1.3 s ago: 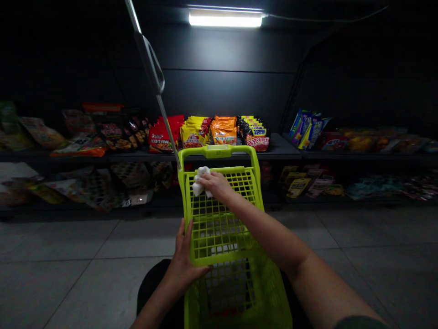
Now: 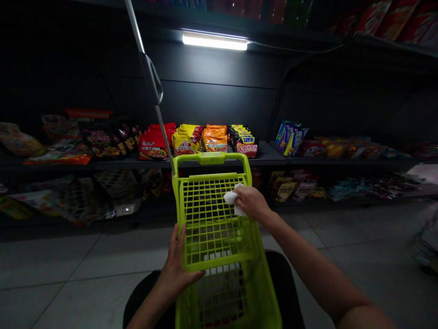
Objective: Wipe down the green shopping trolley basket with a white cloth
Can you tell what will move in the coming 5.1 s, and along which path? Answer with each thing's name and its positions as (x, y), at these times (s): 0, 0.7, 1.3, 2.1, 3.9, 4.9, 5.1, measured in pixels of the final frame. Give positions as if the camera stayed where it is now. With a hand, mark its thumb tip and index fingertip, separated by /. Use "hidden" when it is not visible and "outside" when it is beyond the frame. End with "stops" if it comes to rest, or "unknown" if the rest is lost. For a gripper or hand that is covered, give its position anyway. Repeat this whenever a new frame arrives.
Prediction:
white cloth: (234, 199) (181, 200) (227, 223) (256, 251) (194, 243) (192, 195) (227, 180)
left hand: (200, 265)/(184, 227) (199, 265)/(176, 228) (200, 267)/(177, 230) (203, 268)/(181, 229) (202, 268)/(169, 230) (201, 264)/(175, 228) (200, 264)/(175, 229)
right hand: (237, 200)/(233, 197) (185, 207)/(171, 204) (228, 232)/(217, 227) (262, 265)/(253, 254) (187, 261)/(188, 254) (190, 204)/(181, 199) (229, 185)/(225, 184)

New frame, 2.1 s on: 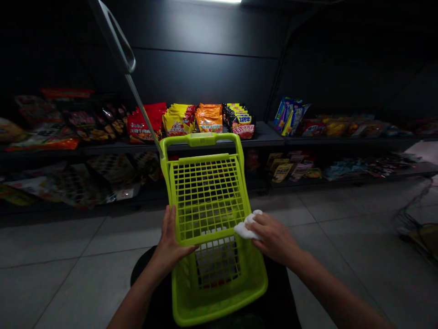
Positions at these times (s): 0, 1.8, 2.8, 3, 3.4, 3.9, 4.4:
white cloth: (248, 226) (187, 220) (185, 176) (220, 160) (230, 205) (228, 173) (218, 206)
left hand: (197, 241)/(173, 207) (197, 241)/(162, 209) (196, 238)/(168, 207) (195, 239)/(168, 208) (194, 239)/(170, 207) (193, 239)/(171, 208) (188, 234)/(171, 209)
right hand: (253, 237)/(245, 228) (181, 236)/(182, 230) (183, 184)/(173, 180) (222, 166)/(218, 165) (237, 206)/(234, 202) (234, 177)/(232, 175) (221, 205)/(221, 206)

